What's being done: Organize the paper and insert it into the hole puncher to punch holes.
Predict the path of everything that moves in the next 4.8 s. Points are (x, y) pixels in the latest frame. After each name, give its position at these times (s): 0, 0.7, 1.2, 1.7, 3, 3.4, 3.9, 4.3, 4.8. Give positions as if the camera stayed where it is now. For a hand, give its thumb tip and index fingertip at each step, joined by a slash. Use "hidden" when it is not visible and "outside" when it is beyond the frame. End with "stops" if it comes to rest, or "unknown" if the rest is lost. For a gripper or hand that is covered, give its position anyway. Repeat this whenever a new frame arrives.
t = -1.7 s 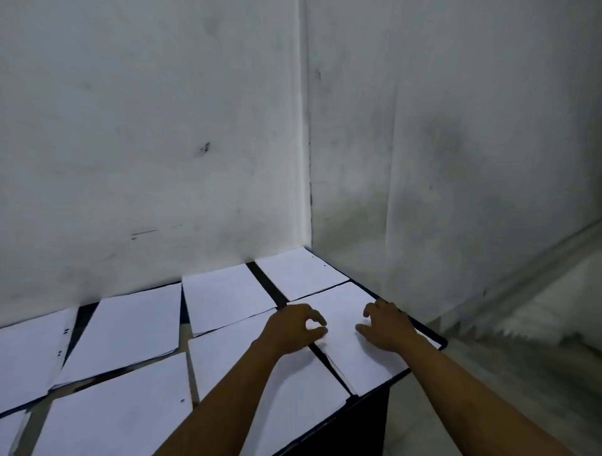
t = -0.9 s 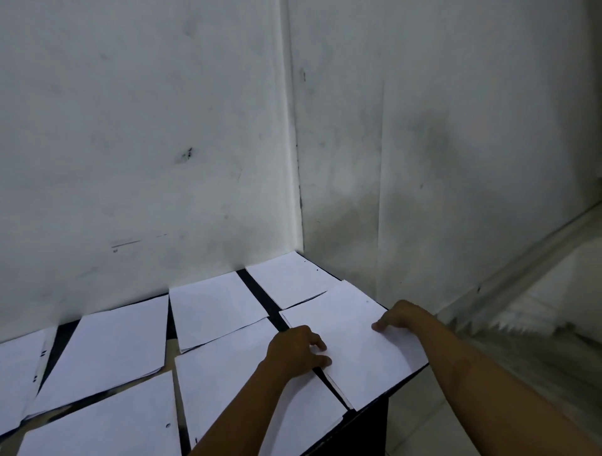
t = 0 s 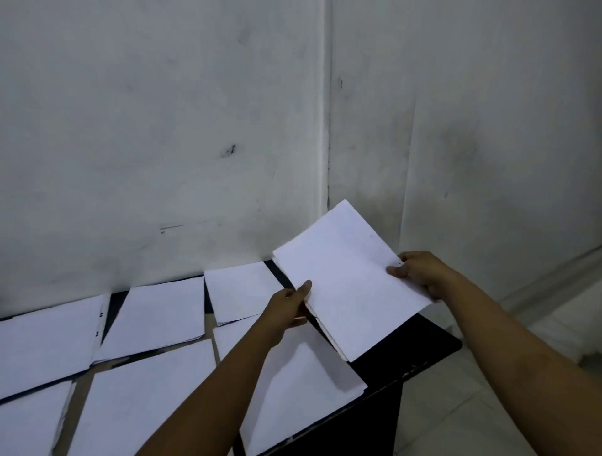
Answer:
stack of white paper: (350, 278) (170, 277) (148, 307) (155, 302) outside outside outside outside outside
left hand: (309, 283)/(310, 295) (121, 279)/(116, 265) (104, 312)/(96, 296) (114, 321)/(101, 301) outside outside outside outside outside
right hand: (388, 272)/(388, 269) (212, 273)/(208, 266) (185, 294)/(187, 285) (193, 296)/(194, 287) outside/(2, 360) outside/(11, 369) outside outside outside

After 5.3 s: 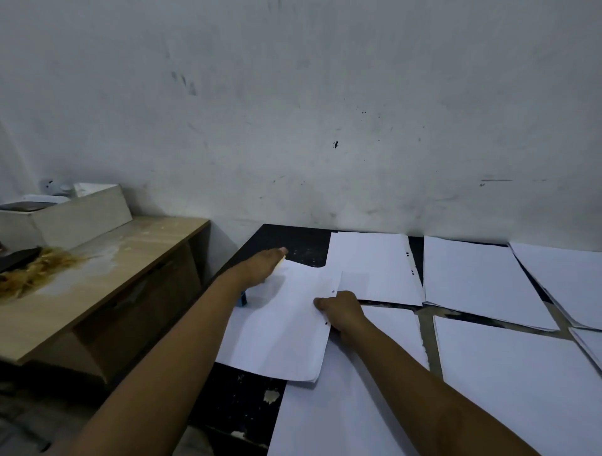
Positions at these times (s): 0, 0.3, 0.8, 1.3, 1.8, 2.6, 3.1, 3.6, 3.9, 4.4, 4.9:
stack of white paper: (282, 320) (291, 319) (279, 316) (296, 305) (357, 298) (479, 261) (510, 273) (582, 277) outside outside outside
blue hole puncher with cream lever: (248, 287) (242, 287) (244, 284) (246, 289) (263, 296) (263, 296) (263, 296) (263, 296) (263, 296) hidden hidden
left hand: (284, 249)/(284, 250) (291, 274)/(287, 259) (280, 242)/(286, 246) (279, 241)/(287, 253) (294, 222)/(290, 221) (442, 252)/(429, 238) (466, 278)/(444, 257) (539, 265)/(514, 245) outside outside outside
right hand: (313, 305)/(313, 302) (312, 301)/(315, 301) (315, 304)/(315, 303) (333, 296)/(335, 300) (393, 284)/(396, 286) (528, 252)/(523, 241) (570, 280)/(570, 270) outside outside outside outside

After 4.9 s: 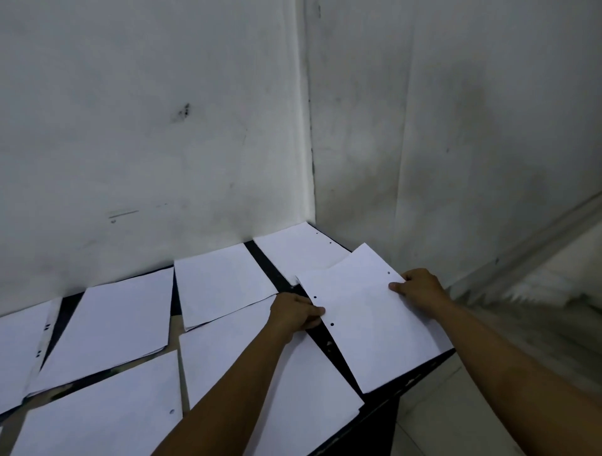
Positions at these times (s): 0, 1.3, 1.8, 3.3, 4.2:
stack of white paper: (299, 249) (299, 249) (299, 249) (296, 234) (158, 277)
left hand: (326, 314)/(317, 310) (325, 275)/(315, 273) (322, 271)/(316, 271) (301, 250)/(297, 249) (112, 301)/(108, 281)
right hand: (392, 285)/(402, 294) (374, 292)/(374, 288) (369, 276)/(371, 277) (333, 242)/(337, 240) (196, 295)/(201, 280)

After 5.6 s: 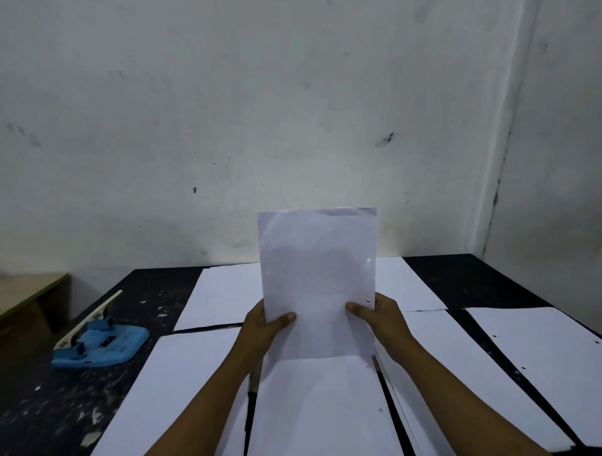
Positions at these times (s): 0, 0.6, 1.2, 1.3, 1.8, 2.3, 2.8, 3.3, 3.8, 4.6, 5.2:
stack of white paper: (318, 284) (241, 307) (156, 337) (150, 341) (128, 358) (134, 360) (131, 362) stops
left hand: (293, 311)/(284, 294) (206, 332)/(200, 320) (81, 307)/(75, 323) (85, 308)/(79, 329) (88, 311)/(79, 315) (125, 280)/(133, 284) (136, 283)/(137, 297) (122, 277)/(140, 288) (130, 285)/(135, 284) (139, 297)/(147, 292) (30, 322)/(32, 331)
right hand: (348, 302)/(350, 292) (259, 305)/(267, 299) (179, 336)/(188, 332) (170, 338)/(182, 334) (146, 345)/(164, 339) (156, 331)/(168, 333) (155, 333)/(185, 309) (159, 344)/(181, 317) (146, 362)/(169, 335) (149, 363)/(170, 335) (152, 363)/(171, 335)

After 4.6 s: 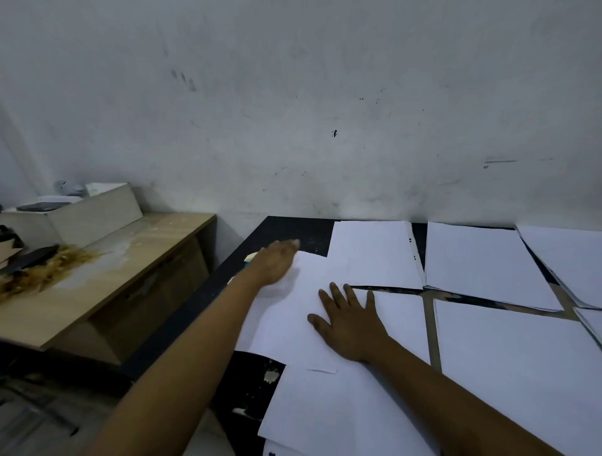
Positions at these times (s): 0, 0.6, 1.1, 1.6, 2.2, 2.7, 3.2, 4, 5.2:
stack of white paper: (292, 310) (288, 313) (288, 313) (292, 312) (371, 288) (506, 254) outside outside outside
left hand: (295, 245)/(297, 241) (212, 256)/(212, 264) (249, 312)/(225, 310) (255, 323)/(246, 326) (316, 285)/(321, 286) (378, 269)/(372, 259) (441, 241)/(433, 223) (493, 241)/(477, 227) outside
right hand: (314, 315)/(322, 288) (313, 315)/(323, 289) (312, 314)/(322, 289) (330, 288)/(334, 282) (394, 262)/(376, 299) (488, 235)/(487, 223) (545, 239)/(536, 228) (587, 265)/(586, 259) outside

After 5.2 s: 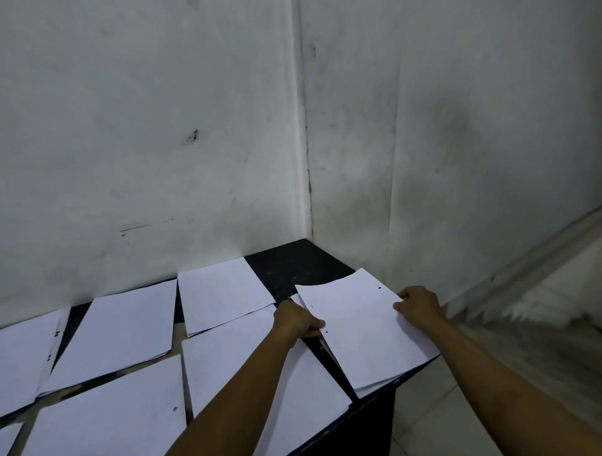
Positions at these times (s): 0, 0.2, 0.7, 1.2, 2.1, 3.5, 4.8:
stack of white paper: (268, 381) (268, 381) (268, 381) (268, 381) (265, 391) (216, 292) (208, 298)
left hand: (329, 325)/(315, 320) (327, 327)/(311, 322) (325, 331)/(310, 324) (280, 309)/(275, 309) (230, 357)/(219, 345) (180, 273)/(179, 261) (180, 309)/(179, 293)
right hand: (397, 306)/(398, 305) (395, 308)/(395, 308) (399, 310)/(402, 318) (340, 296)/(336, 296) (263, 335)/(286, 313) (264, 246)/(265, 245) (255, 292)/(258, 284)

